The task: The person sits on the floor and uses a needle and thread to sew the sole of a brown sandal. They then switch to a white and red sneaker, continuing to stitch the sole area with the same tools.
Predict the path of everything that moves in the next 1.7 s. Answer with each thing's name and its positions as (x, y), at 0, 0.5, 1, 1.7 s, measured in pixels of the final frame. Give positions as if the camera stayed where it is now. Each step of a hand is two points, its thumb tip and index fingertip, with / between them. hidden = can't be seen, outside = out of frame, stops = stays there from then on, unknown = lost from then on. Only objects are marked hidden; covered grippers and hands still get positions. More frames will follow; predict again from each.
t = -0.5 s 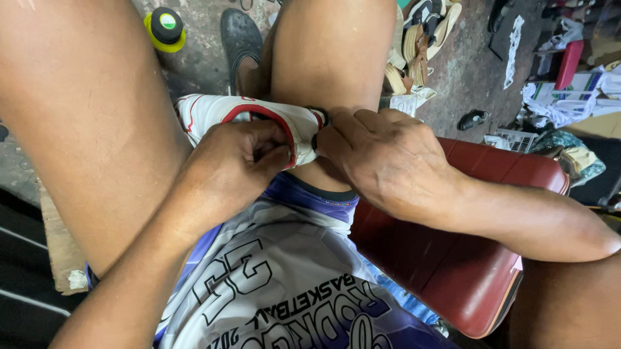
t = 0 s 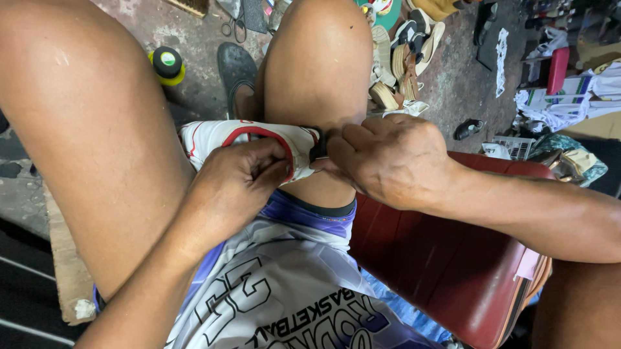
white and red sneaker: (260, 148) (263, 149) (257, 151) (291, 139)
metal stitching awl needle: hidden (343, 144) (313, 156) (323, 172)
left hand: (288, 165)/(289, 159) (270, 163)/(275, 155) (229, 187)/(223, 148) (293, 161)/(292, 150)
right hand: (324, 166)/(345, 147) (336, 156)/(342, 128) (326, 160)/(351, 148) (324, 197)/(328, 163)

